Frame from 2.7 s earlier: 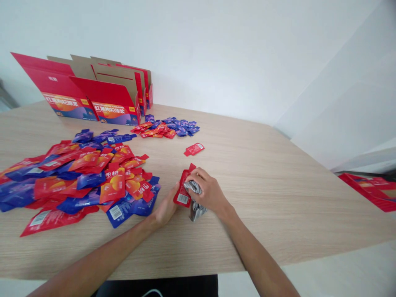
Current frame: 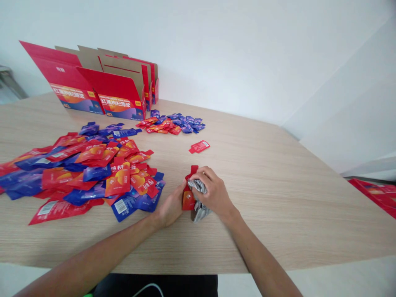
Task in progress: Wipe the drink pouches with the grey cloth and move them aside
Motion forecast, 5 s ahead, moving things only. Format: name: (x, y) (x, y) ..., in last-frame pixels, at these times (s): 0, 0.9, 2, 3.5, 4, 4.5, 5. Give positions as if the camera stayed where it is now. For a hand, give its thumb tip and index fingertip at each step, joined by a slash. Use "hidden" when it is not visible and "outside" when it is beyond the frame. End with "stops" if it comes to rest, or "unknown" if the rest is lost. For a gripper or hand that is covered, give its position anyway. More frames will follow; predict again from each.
grey striped cloth: (200, 199) (201, 199) (196, 210) (198, 202) (194, 204) (194, 204) (206, 188)
red drink pouch: (189, 191) (188, 191) (179, 176) hidden hidden hidden hidden
left hand: (187, 178)/(196, 182) (187, 178)/(196, 181) (174, 163)/(182, 161) unknown
right hand: (193, 186)/(189, 182) (195, 184)/(192, 181) (185, 198)/(182, 194) (189, 189)/(187, 184) (183, 191)/(184, 184) (182, 191)/(184, 182) (203, 173)/(202, 170)

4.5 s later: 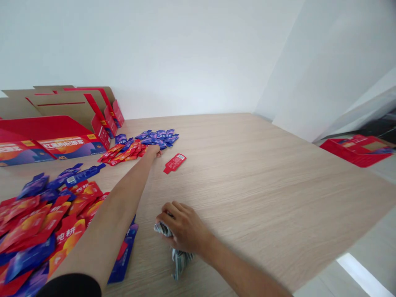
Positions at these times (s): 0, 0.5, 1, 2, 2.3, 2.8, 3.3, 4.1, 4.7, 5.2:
grey striped cloth: (175, 247) (182, 224) (169, 264) (164, 270) (165, 269) (175, 238) (173, 245) (170, 256) (172, 263) (179, 233)
blue drink pouch: hidden (162, 158) (160, 176) (156, 224) (151, 220) (164, 238) (162, 235) (158, 229) (153, 223) (165, 240)
right hand: (159, 234)/(157, 223) (175, 206)/(171, 203) (165, 233)/(161, 233) (154, 245)/(149, 239) (154, 247)/(148, 242) (170, 215)/(164, 213) (166, 225)/(159, 223) (161, 236)/(154, 235) (160, 248)/(152, 244) (174, 213)/(168, 212)

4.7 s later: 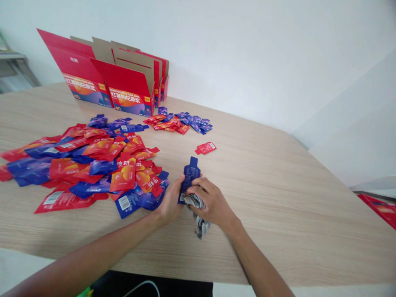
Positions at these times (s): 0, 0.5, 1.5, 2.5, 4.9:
grey striped cloth: (199, 214) (210, 196) (212, 194) (211, 199) (209, 196)
blue drink pouch: (190, 181) (196, 196) (191, 189) (194, 189) hidden
left hand: (188, 175)/(197, 177) (198, 186)/(206, 187) (187, 180)/(199, 179) (189, 172)/(201, 171) unknown
right hand: (189, 200)/(187, 195) (209, 180)/(206, 177) (214, 177)/(212, 175) (207, 188)/(206, 184) (208, 181)/(204, 178)

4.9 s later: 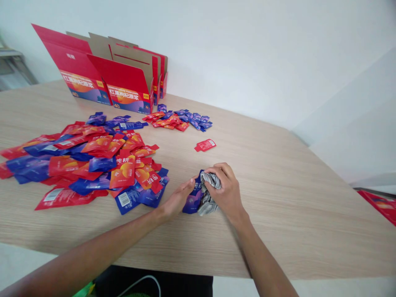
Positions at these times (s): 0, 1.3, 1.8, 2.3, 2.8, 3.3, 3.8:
blue drink pouch: hidden (113, 125) (95, 131) hidden hidden hidden hidden
right hand: (207, 177)/(204, 174) (210, 177)/(207, 173) (211, 175)/(209, 172) (203, 179)/(202, 173) (199, 180)/(200, 173) (199, 181)/(201, 173) (205, 177)/(205, 171)

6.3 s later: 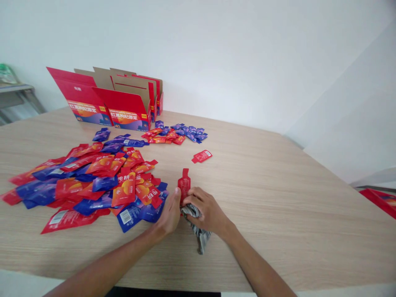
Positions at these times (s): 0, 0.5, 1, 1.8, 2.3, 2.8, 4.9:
grey striped cloth: (197, 225) (203, 212) (200, 218) (216, 213) (200, 219) (208, 206) (202, 210)
red drink pouch: (184, 189) (193, 210) (189, 200) (186, 191) (188, 190) (196, 203) hidden
left hand: (178, 187)/(192, 197) (194, 198)/(207, 202) (185, 190)/(197, 196) (187, 189)/(190, 183) (186, 187)/(192, 189) (198, 197)/(203, 197) unknown
right hand: (186, 212)/(182, 207) (199, 192)/(196, 188) (192, 200)/(189, 197) (217, 179)/(216, 180) (190, 203)/(186, 200) (205, 187)/(201, 183) (196, 195)/(193, 191)

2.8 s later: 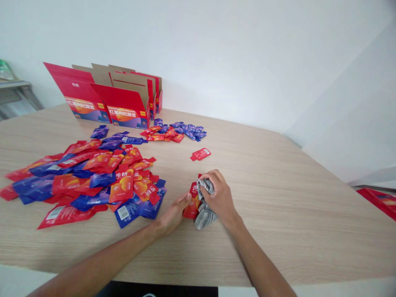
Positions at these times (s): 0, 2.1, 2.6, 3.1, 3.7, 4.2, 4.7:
right hand: (203, 184)/(199, 180) (194, 192)/(191, 188) (191, 192)/(190, 187) (192, 192)/(192, 185) stops

